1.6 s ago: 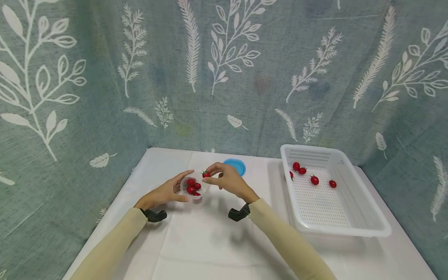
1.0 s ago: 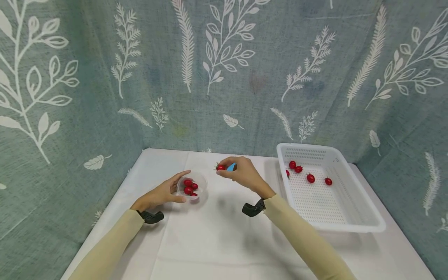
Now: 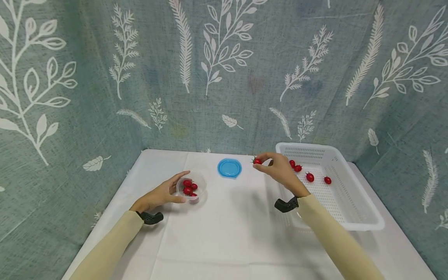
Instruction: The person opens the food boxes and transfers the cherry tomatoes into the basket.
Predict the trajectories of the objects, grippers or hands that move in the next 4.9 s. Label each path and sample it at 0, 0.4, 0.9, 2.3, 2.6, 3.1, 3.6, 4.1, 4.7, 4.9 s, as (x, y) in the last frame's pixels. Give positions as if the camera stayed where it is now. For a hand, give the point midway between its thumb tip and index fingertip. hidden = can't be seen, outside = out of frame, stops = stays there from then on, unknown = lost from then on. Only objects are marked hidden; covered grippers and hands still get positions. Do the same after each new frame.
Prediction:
red cherry tomato: (257, 162) (273, 162) (291, 165) (306, 178) (303, 186) stops
right hand: (246, 164) (262, 164) (279, 166) (296, 174) (295, 171) (279, 165) (255, 164) (234, 166) (205, 176) (196, 181)

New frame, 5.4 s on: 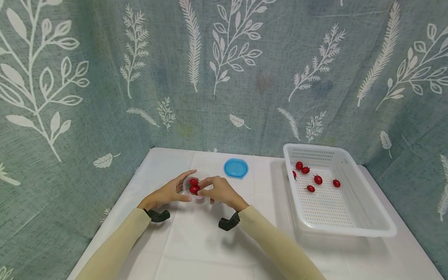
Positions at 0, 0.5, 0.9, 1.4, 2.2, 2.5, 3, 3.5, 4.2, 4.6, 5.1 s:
red cherry tomato: (194, 182) (194, 182) (194, 182) (194, 182) hidden hidden (200, 188) (203, 184) (222, 170) (234, 166) (253, 165)
right hand: (190, 189) (185, 190) (184, 190) (184, 191) (183, 190) (184, 189) (189, 190) (194, 185) (212, 172) (224, 167) (242, 166)

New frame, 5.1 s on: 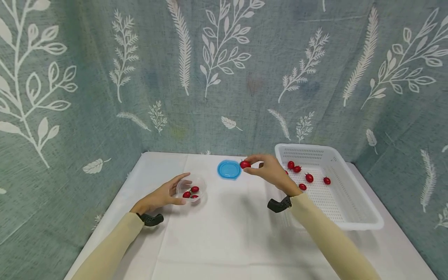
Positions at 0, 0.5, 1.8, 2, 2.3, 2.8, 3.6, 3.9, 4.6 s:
red cherry tomato: (245, 165) (265, 164) (305, 173) (309, 175) (316, 177) (318, 180) (323, 193) stops
right hand: (235, 167) (254, 166) (294, 174) (298, 176) (305, 177) (308, 179) (288, 165) (271, 162) (234, 165)

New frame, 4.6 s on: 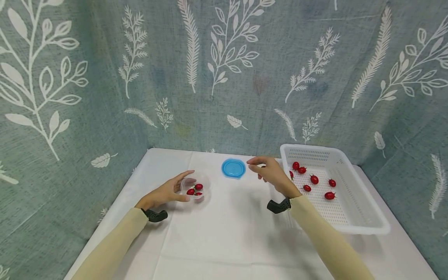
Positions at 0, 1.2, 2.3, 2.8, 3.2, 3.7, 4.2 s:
right hand: (240, 164) (196, 183) (186, 193) stops

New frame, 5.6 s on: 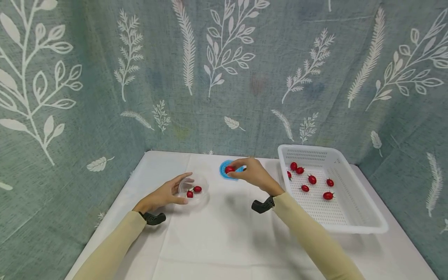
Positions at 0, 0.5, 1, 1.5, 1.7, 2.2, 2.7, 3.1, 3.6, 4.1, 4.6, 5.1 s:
red cherry tomato: (230, 170) (251, 166) (272, 164) (290, 169) (295, 171) (302, 177) (306, 179) (311, 185) stops
right hand: (219, 171) (240, 168) (261, 166) (279, 171) (284, 171) (291, 177) (296, 181) (295, 179) (274, 170) (249, 169) (224, 174) (204, 181)

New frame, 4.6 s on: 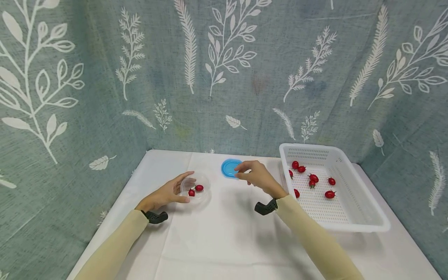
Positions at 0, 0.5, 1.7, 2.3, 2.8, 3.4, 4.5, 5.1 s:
red cherry tomato: (192, 193) (192, 193) (192, 193) (190, 194) (194, 191) (197, 190) (223, 171) (249, 166)
right hand: (226, 173) (206, 180) (183, 192) (181, 194) (180, 193) (186, 194) (212, 174) (238, 168)

